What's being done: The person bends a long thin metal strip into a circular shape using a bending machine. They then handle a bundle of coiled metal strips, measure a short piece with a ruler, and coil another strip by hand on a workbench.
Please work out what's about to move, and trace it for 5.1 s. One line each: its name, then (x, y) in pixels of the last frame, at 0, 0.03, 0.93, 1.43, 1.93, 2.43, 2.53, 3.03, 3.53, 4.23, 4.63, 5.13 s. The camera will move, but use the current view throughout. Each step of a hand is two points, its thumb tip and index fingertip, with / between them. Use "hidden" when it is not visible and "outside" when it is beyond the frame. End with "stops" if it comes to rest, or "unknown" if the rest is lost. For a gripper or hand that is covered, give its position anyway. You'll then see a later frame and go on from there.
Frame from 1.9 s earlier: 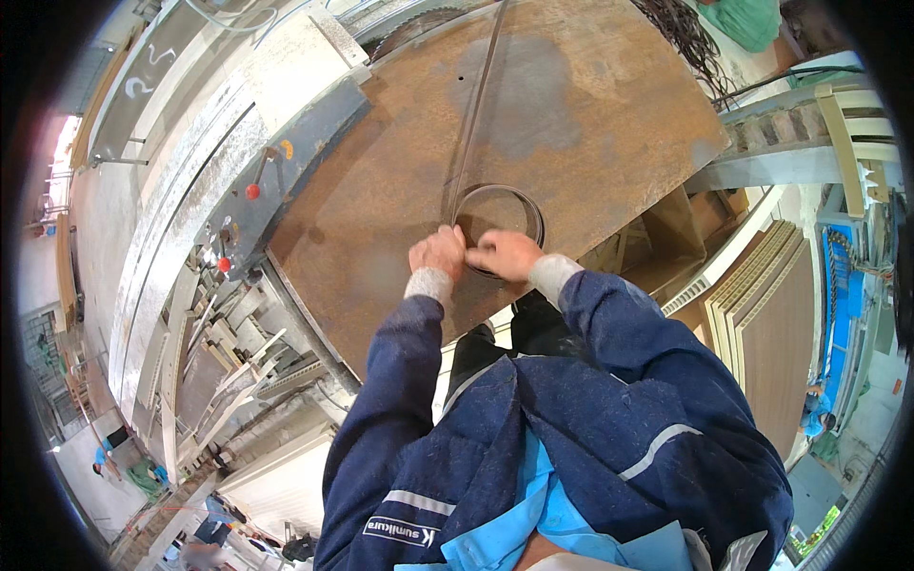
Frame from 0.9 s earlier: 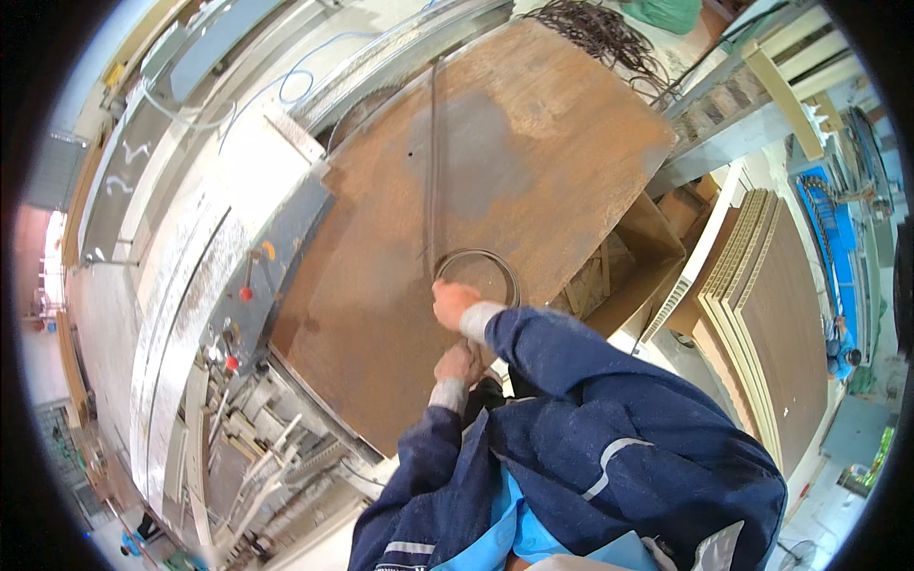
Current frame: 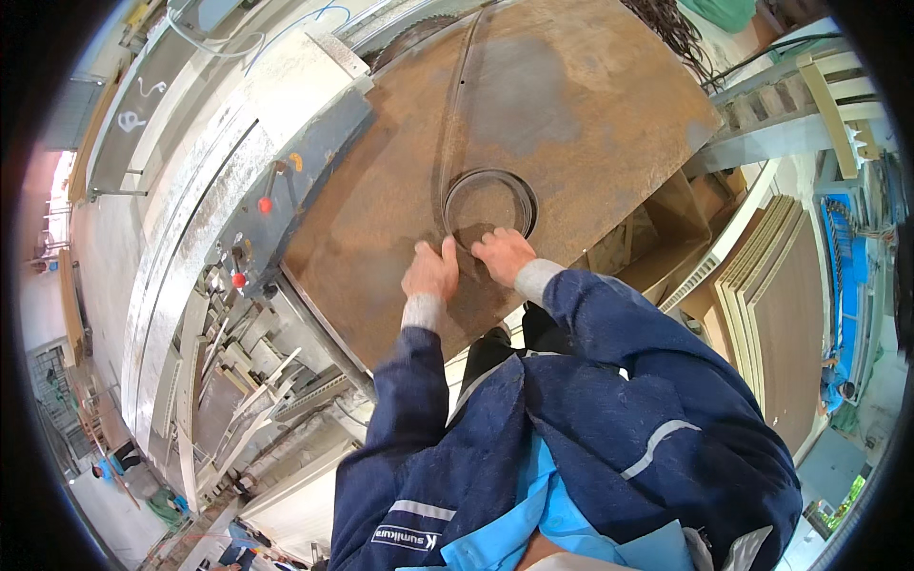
dark brown coiled strip: (488, 211) (487, 214) (495, 217) (500, 203) (513, 226) (500, 216) (514, 216) (501, 219) (508, 201) (491, 182) (516, 177) (517, 189)
left hand: (453, 243)/(436, 254) (446, 233)/(428, 245) (459, 215)/(444, 223) (459, 255)/(450, 269) (494, 275)/(481, 278) (474, 248)/(466, 260) (493, 259)/(484, 271) (478, 238)/(461, 252) (458, 210)/(443, 222) (483, 209)/(461, 225) (473, 221)/(466, 235) (504, 230)/(497, 236)
right hand: (483, 254)/(482, 250) (487, 260)/(485, 259) (496, 270)/(497, 266) (477, 245)/(477, 238) (473, 235)/(477, 228) (467, 230)/(479, 222) (471, 228)/(480, 214) (467, 229)/(482, 225) (488, 240)/(487, 237) (510, 230)/(507, 223) (497, 213)/(495, 208) (482, 209)/(483, 198)

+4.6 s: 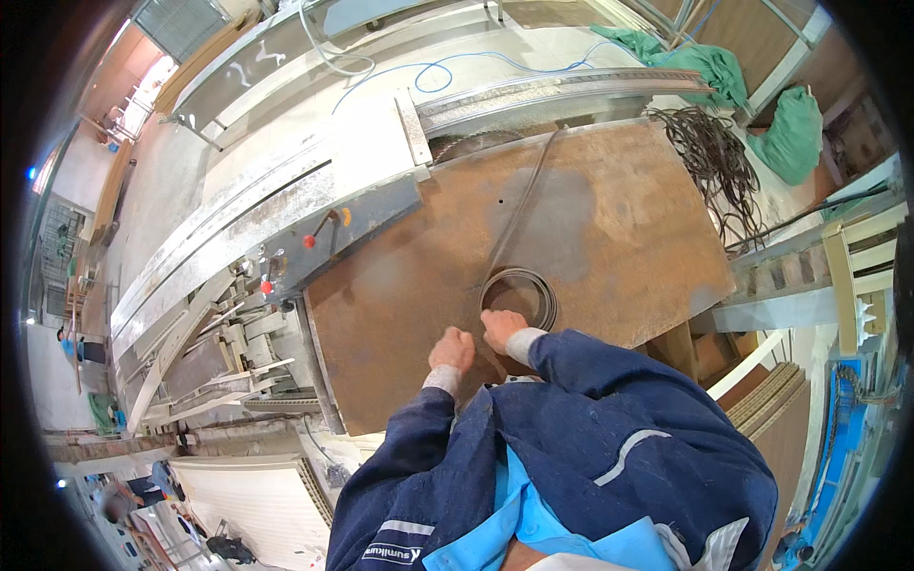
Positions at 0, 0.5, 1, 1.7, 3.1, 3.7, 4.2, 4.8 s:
dark brown coiled strip: (518, 303) (514, 314) (511, 304) (527, 282) (521, 286) (530, 308) (519, 311) (514, 308)
left hand: (467, 328)/(459, 337) (489, 345)/(484, 347) (484, 320)/(477, 332) (511, 301)/(516, 301) (473, 291)/(461, 305) (486, 312)/(474, 324) (489, 311)/(477, 318) (482, 303)/(472, 312)
right hand: (490, 328)/(491, 323) (478, 321)/(485, 311) (496, 325)/(502, 317) (525, 320)/(523, 311) (495, 324)/(502, 317) (492, 298)/(510, 297) (499, 307)/(510, 322) (507, 348)/(518, 341)

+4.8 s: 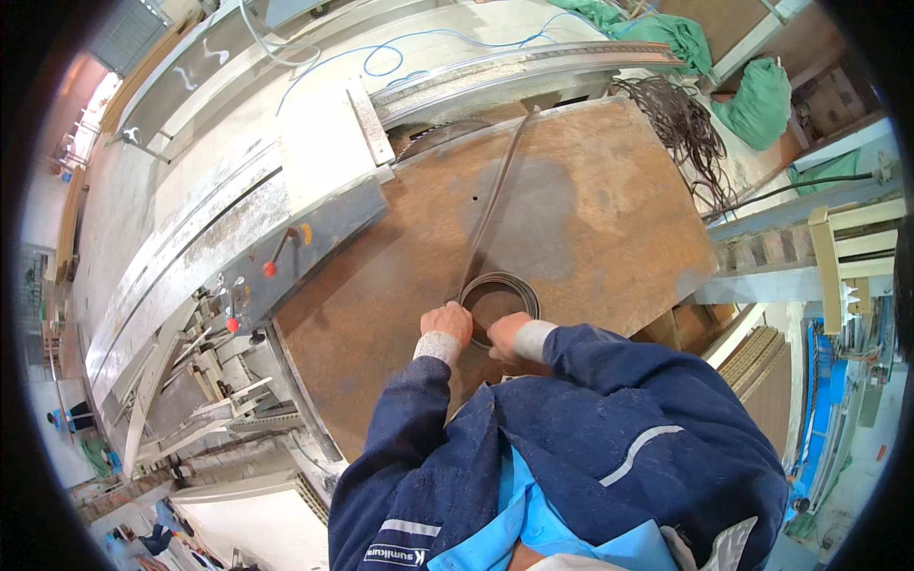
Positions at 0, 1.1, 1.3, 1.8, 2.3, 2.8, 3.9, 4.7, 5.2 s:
dark brown coiled strip: (498, 311) (496, 296) (500, 303) (497, 285) (513, 292) (510, 298) (503, 306) (503, 301) (516, 307)
left hand: (465, 310)/(454, 319) (461, 308)/(448, 320) (470, 313)/(460, 317) (458, 300)/(439, 314) (482, 326)/(455, 335) (471, 277)/(456, 287) (472, 272)/(467, 269) (486, 275)/(474, 259) (477, 324)/(467, 326)
right hand: (496, 354)/(506, 343) (489, 338)/(495, 327) (499, 334)/(500, 330) (489, 329)/(490, 325) (470, 307)/(485, 300) (499, 338)/(507, 322) (531, 306)/(541, 288) (536, 300)/(536, 278) (470, 294)/(496, 297)

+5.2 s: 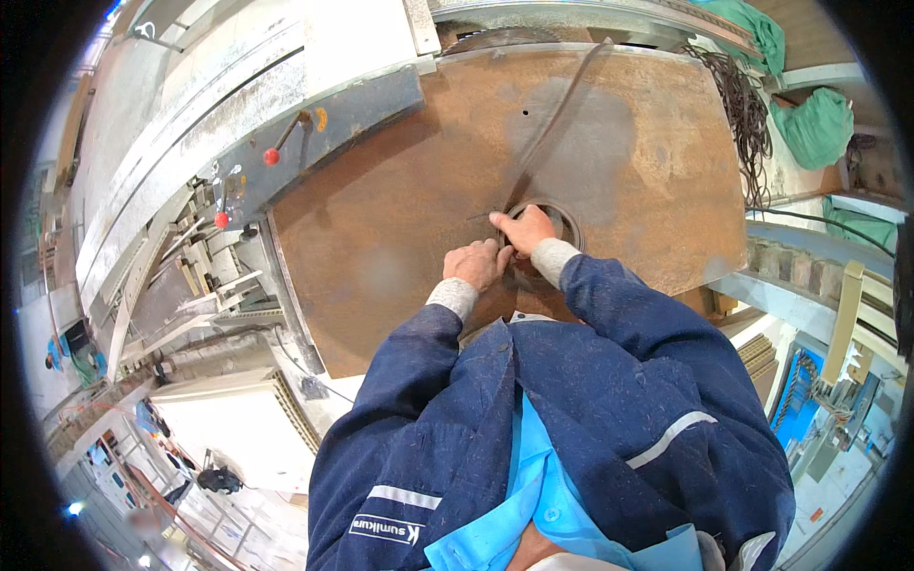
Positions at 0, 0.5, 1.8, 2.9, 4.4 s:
dark brown coiled strip: (543, 240) (546, 233) (543, 213) (535, 229) (539, 250)
left hand: (497, 249)/(485, 248) (518, 208)/(510, 195) (509, 249)/(490, 244) (510, 242)/(501, 239) (511, 273)/(508, 266)
right hand: (496, 215)/(522, 223) (529, 281)/(524, 266) (518, 245)/(523, 227) (516, 246)/(523, 242) (502, 220)/(507, 239)

